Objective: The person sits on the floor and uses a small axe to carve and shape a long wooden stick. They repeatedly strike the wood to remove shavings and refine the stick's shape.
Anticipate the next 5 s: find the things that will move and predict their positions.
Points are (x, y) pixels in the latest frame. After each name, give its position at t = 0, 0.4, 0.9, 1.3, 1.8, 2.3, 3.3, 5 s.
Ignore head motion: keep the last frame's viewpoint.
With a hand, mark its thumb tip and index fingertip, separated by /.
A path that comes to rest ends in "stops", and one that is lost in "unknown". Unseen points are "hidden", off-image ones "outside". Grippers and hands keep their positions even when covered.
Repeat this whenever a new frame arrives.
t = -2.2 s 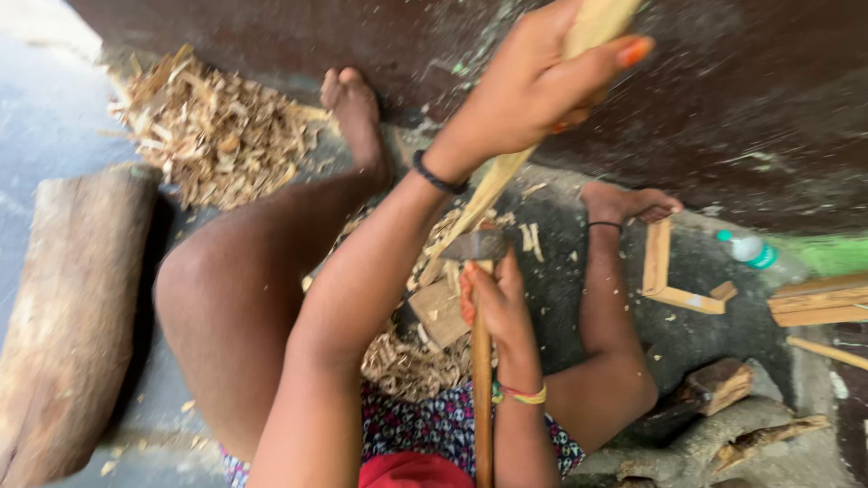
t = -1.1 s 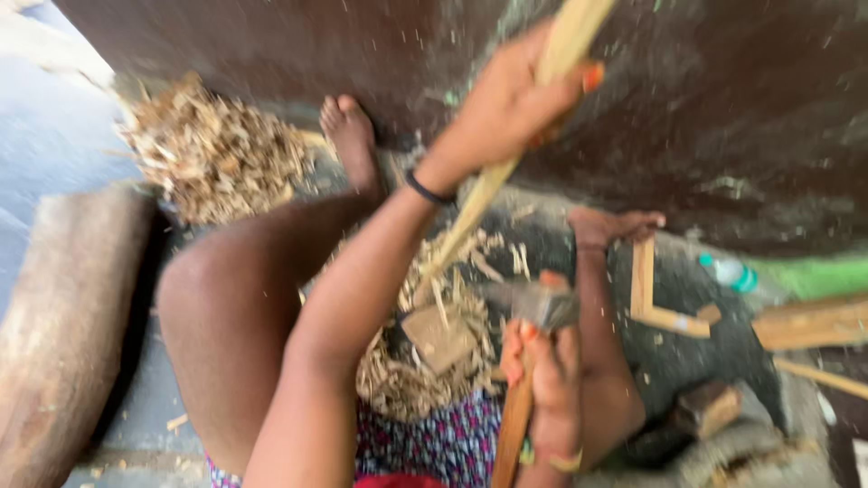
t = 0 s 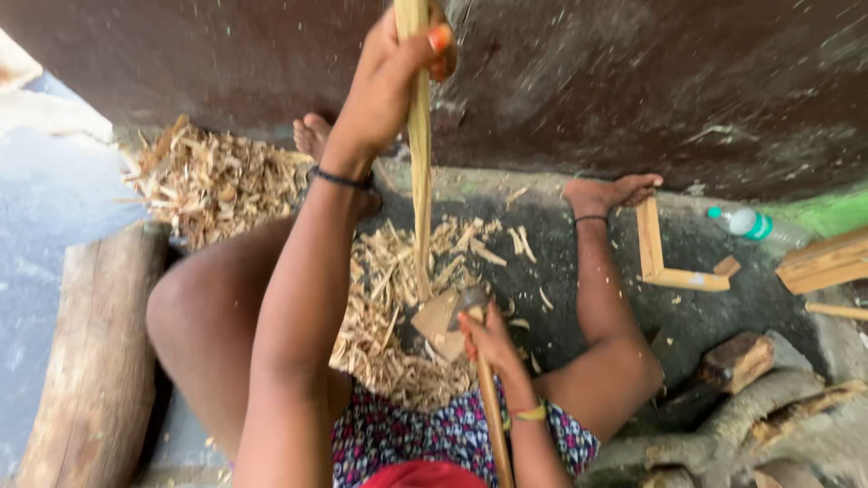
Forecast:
long pale wooden stick: (419, 136) (446, 154) (483, 151) (475, 160) (491, 179) (474, 144) (426, 221) hidden
small axe with wooden handle: (484, 363) (487, 355) (567, 304) (527, 296) (551, 317) (537, 268) (561, 433) outside
left hand: (443, 30)/(437, 38) (502, 41)/(486, 64) (547, 69)/(543, 65) (547, 63)/(543, 41) (586, 94)/(585, 64) (533, 55)/(531, 36) (468, 151)/(470, 125) unknown
right hand: (459, 314)/(468, 315) (467, 306)/(473, 295) (576, 238)/(586, 168) (532, 214)/(543, 173) (552, 238)/(578, 175) (541, 202)/(541, 157) (571, 393)/(609, 332) outside

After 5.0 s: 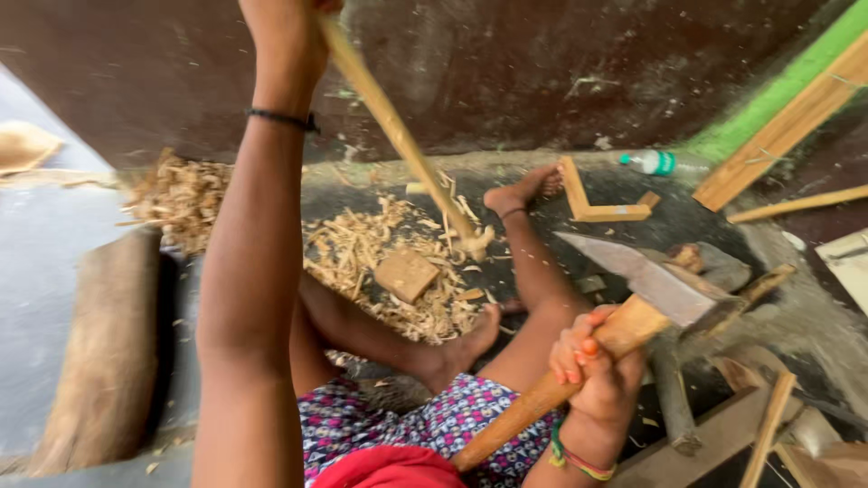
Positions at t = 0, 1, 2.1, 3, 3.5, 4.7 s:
long pale wooden stick: hidden (298, 190) (349, 153) (409, 160) (483, 151) (479, 179)
small axe with wooden handle: (604, 342) (475, 232) (463, 304) (476, 326) (474, 346) (532, 309)
right hand: (595, 348)/(600, 324) (462, 224)/(464, 223) (447, 292)/(450, 284) (462, 290)/(458, 288) (467, 303)/(468, 308) (516, 292)/(556, 235)

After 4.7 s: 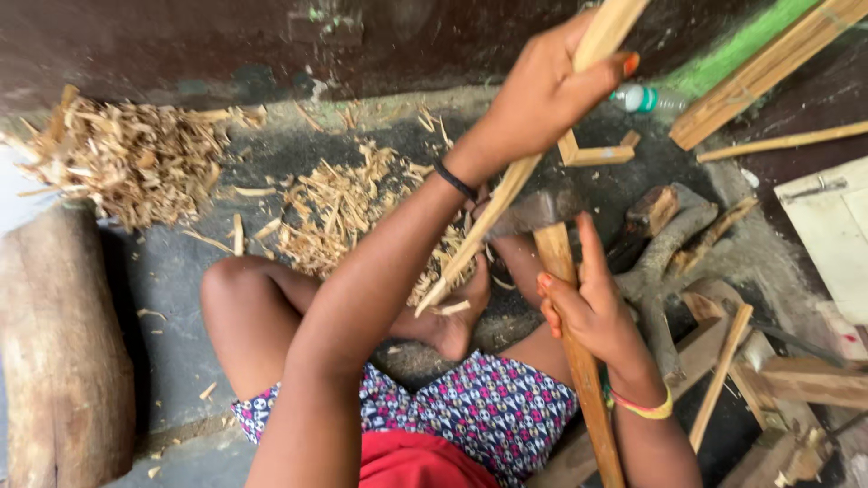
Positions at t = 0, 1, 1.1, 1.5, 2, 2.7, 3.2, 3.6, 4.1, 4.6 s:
long pale wooden stick: (522, 165) (527, 161) (530, 159) (537, 163) (537, 177) (529, 167) (522, 161) (520, 159) (518, 160) (510, 156)
small axe with wooden handle: (566, 298) (674, 307) (711, 307) (578, 302) (586, 309) (556, 303) (662, 288) (558, 296) (554, 297) (632, 277)
left hand: (619, 60)/(618, 43) (605, 68)/(607, 52) (609, 64)/(608, 56) (616, 73)/(617, 61) (630, 79)/(640, 50) (614, 65)/(622, 40) (605, 62)/(604, 60) (608, 53)/(615, 32) (600, 44)/(595, 53) (599, 43)/(591, 55)
right hand: (550, 283)/(587, 217) (658, 288)/(676, 249) (685, 297)/(699, 263) (559, 280)/(574, 236) (576, 287)/(587, 252) (542, 280)/(557, 234) (635, 275)/(645, 237) (538, 274)/(547, 232) (545, 270)/(554, 233) (611, 259)/(625, 227)

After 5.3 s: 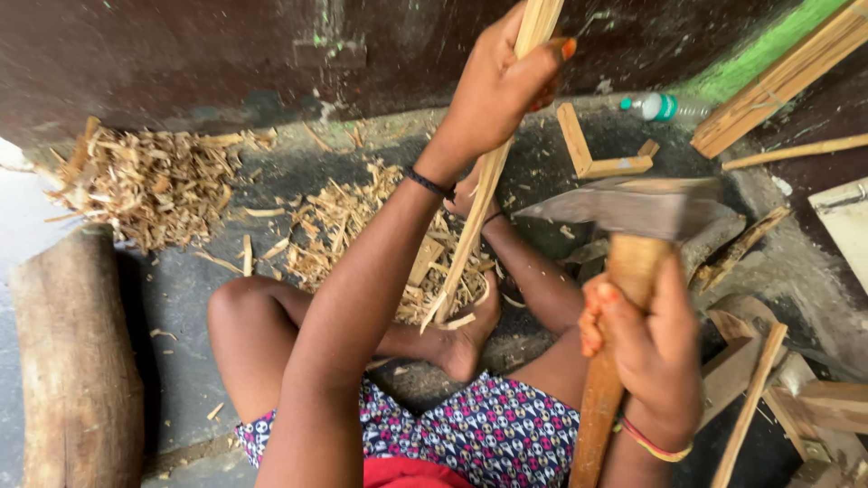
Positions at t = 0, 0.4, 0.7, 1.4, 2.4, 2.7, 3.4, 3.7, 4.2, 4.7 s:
long pale wooden stick: (494, 165) (497, 160) (496, 172) (500, 172) (497, 151) (469, 150) (489, 164) (519, 169) (518, 162) (502, 155)
small axe with wooden handle: (624, 301) (538, 305) (589, 305) (597, 310) (531, 311) (532, 308) (549, 317) (589, 318) (591, 315) (522, 317)
left hand: (564, 52)/(562, 45) (565, 46)/(560, 47) (568, 55)/(567, 46) (573, 57)/(568, 53) (550, 44)/(545, 47) (512, 48)/(504, 51) (542, 63)/(531, 68) (596, 70)/(597, 62) (600, 54)/(596, 51) (571, 40)/(568, 35)
right hand: (597, 287)/(607, 253) (518, 288)/(528, 241) (569, 282)/(572, 259) (567, 286)/(575, 254) (519, 285)/(527, 254) (513, 290)/(525, 243) (526, 293)/(540, 250) (559, 303)/(573, 274) (574, 298)/(586, 278) (502, 294)/(510, 255)

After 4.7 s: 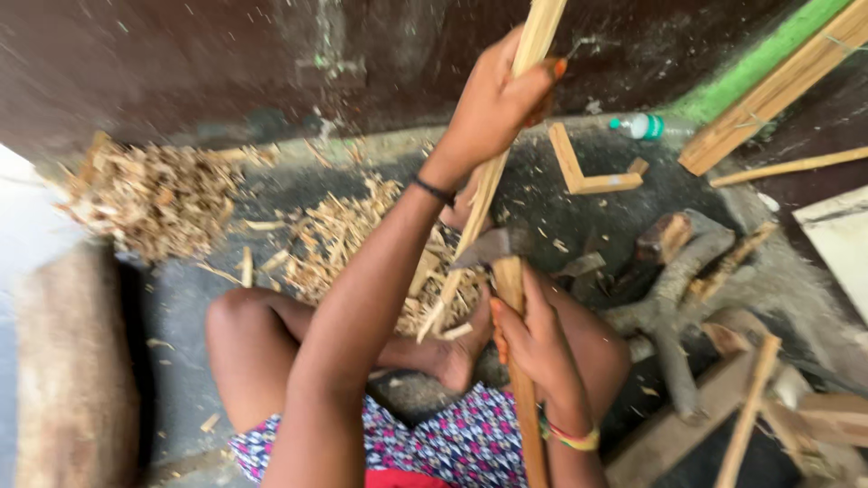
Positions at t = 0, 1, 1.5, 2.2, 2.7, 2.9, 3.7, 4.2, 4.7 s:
long pale wooden stick: (494, 169) (488, 177) (485, 183) (493, 173) (507, 184) (495, 173) (486, 182) (501, 183) (502, 176)
small axe with wooden handle: (515, 325) (601, 320) (507, 340) (508, 338) (549, 337) (513, 335) (508, 339) (519, 338) (584, 329)
left hand: (555, 66)/(552, 61) (552, 67)/(550, 61) (552, 63)/(548, 61) (553, 58)/(548, 49) (577, 67)/(568, 64) (558, 54)/(545, 50) (545, 59)/(531, 61) (569, 62)/(562, 40) (573, 57)/(563, 35)
right hand: (496, 303)/(503, 266) (580, 305)/(595, 274) (488, 312)/(498, 272) (491, 314)/(501, 276) (538, 307)/(555, 278) (495, 309)/(507, 272) (487, 315)/(495, 280) (505, 315)/(515, 288) (560, 303)/(574, 284)

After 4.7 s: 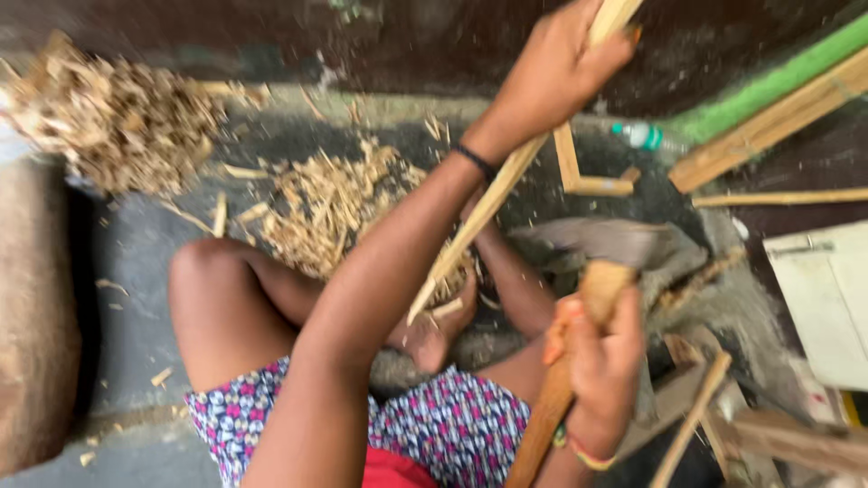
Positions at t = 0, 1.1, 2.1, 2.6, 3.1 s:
long pale wooden stick: (522, 157) (497, 144) (515, 157) (521, 170) (511, 167)
small axe with wooden handle: (580, 325) (470, 326) (525, 312) (482, 346) (601, 338)
left hand: (627, 40)/(618, 14) (610, 16)/(599, 7) (627, 40)/outside (646, 45)/(638, 27) (628, 33)/(601, 42)
right hand: (561, 297)/(577, 279) (456, 294)/(467, 270) (511, 295)/(525, 270) (465, 320)/(474, 297) (592, 315)/(610, 294)

